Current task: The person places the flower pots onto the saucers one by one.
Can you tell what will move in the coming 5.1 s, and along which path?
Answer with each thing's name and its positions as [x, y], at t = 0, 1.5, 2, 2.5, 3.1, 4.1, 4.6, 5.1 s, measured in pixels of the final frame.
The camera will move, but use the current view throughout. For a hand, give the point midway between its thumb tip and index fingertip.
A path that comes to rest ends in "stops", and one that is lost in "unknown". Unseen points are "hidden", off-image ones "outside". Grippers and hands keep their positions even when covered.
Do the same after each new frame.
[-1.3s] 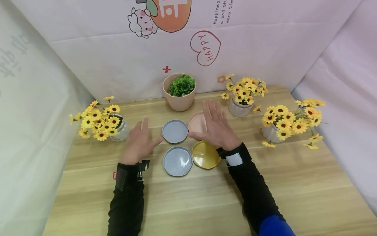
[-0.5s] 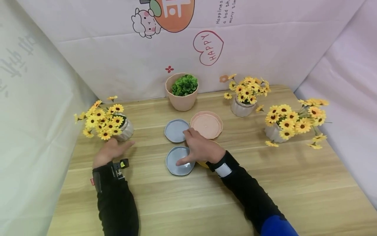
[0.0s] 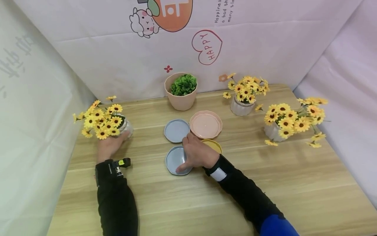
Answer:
white pot of yellow daisies: [113, 125] [114, 126] [115, 126] [119, 128] [128, 130] [142, 134] [153, 132] [172, 138]
blue-gray faceted saucer: [178, 161] [177, 150] [177, 146] [177, 146] [177, 146] [177, 146] [177, 146] [183, 150]
left hand: [124, 125] [121, 122] [121, 123] [125, 124] [136, 127] [149, 131] [165, 130] [180, 135]
right hand: [184, 158] [184, 151] [184, 147] [184, 147] [184, 146] [186, 146] stops

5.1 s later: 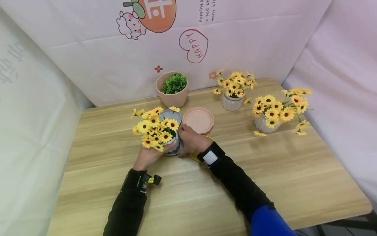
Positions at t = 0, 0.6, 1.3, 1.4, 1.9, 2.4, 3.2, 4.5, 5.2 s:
white pot of yellow daisies: [163, 134] [166, 136] [164, 135] [163, 135] [161, 135] [151, 136] [142, 134] [129, 124] [124, 119]
blue-gray faceted saucer: [176, 147] [179, 147] [176, 150] [176, 150] [172, 152] [165, 152] [154, 152] [139, 142] [135, 137]
left hand: [172, 132] [176, 134] [178, 137] [178, 137] [174, 137] [165, 139] [156, 137] [142, 128] [137, 123]
right hand: [180, 144] [182, 149] [175, 151] [175, 152] [172, 144] [165, 146] [158, 144] [144, 133] [139, 125]

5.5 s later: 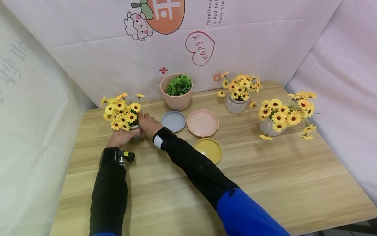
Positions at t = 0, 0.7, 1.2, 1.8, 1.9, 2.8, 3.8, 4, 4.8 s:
left hand: [140, 122] [139, 122] [138, 122] [140, 139] [146, 141] [172, 124] [173, 121] [173, 122] [172, 126]
right hand: [142, 124] [141, 122] [143, 122] [171, 124] [180, 122] [243, 102] [243, 96] stops

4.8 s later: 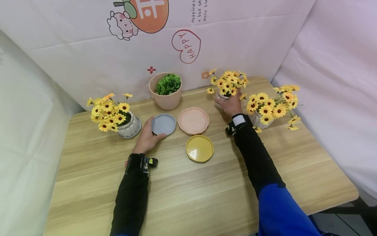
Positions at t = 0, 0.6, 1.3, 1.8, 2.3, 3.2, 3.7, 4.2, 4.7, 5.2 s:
white pot of yellow daisies: [227, 92] [227, 92] [227, 92] [227, 92] [226, 93] [225, 98] [224, 99] [223, 101] [221, 102] [220, 105]
blue-gray round saucer: [163, 125] [163, 131] [165, 138] [165, 139] [165, 140] hidden hidden [165, 140] stops
left hand: [162, 125] [162, 131] [164, 137] unknown
right hand: [231, 92] [231, 92] [230, 92] [228, 91] [227, 93] [227, 97] [222, 99] [221, 102] [220, 103] [219, 105]

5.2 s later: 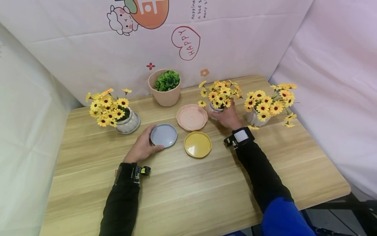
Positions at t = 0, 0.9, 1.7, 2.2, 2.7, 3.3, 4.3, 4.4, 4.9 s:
white pot of yellow daisies: [219, 102] [216, 107] [215, 112] [215, 115] [213, 118] [208, 120] [195, 124] [192, 123] [171, 123]
pink saucer: [192, 117] [190, 118] [189, 119] [188, 119] [188, 119] [185, 118] [179, 116] [183, 115] [183, 115]
yellow saucer: [197, 144] [197, 144] [197, 144] [197, 144] [197, 144] [194, 148] [186, 158] stops
right hand: [218, 103] [215, 108] [214, 111] [214, 115] [212, 117] [208, 120] [194, 125] [192, 124] [169, 126]

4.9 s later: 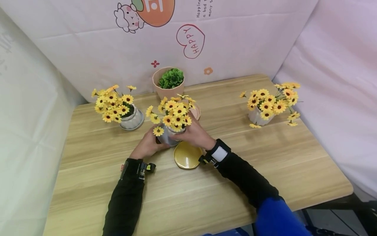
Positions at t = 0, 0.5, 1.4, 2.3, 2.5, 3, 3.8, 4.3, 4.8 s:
white pot of yellow daisies: [175, 121] [167, 125] [167, 127] [168, 127] [167, 127] [161, 125] [152, 122] [148, 121] [144, 119]
blue-gray round saucer: [167, 138] [166, 141] [166, 142] [170, 143] [169, 144] [166, 143] [158, 139] [154, 138] [151, 137]
left hand: [171, 133] [172, 133] [171, 134] [174, 134] [174, 133] [168, 131] [157, 128] [153, 127] unknown
right hand: [173, 124] [167, 127] [168, 130] [174, 132] [174, 132] [169, 130] [160, 127] [156, 126] [152, 124]

